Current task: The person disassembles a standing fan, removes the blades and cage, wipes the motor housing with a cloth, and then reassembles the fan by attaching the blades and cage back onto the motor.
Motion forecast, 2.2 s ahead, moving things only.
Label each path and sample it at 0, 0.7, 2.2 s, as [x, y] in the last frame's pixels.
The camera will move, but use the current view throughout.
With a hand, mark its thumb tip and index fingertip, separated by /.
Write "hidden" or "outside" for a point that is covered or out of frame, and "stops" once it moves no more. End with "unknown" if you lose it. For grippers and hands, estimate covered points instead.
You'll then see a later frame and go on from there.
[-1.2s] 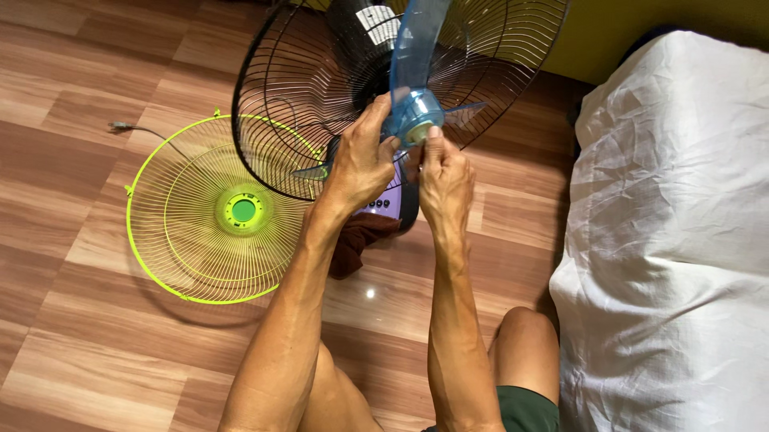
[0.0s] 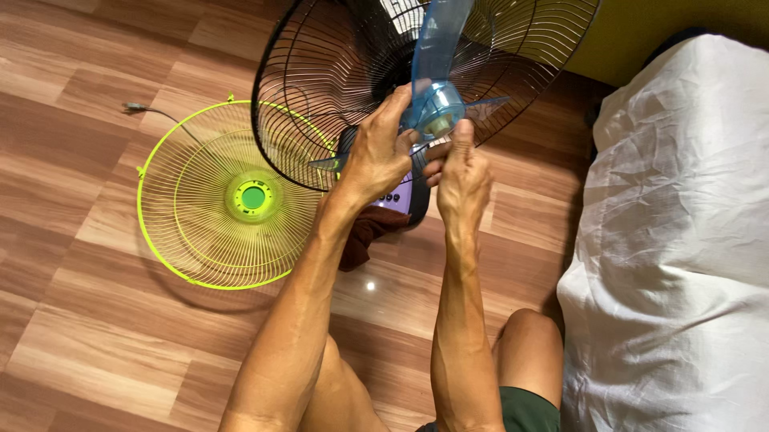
small round fan blade locking cap: [440, 125] [429, 127] [465, 125]
left hand: [409, 134]/[424, 81] [412, 134]/[426, 76] [260, 286]/[262, 274]
right hand: [450, 129]/[436, 154] [437, 126]/[431, 148] [337, 234]/[337, 232]

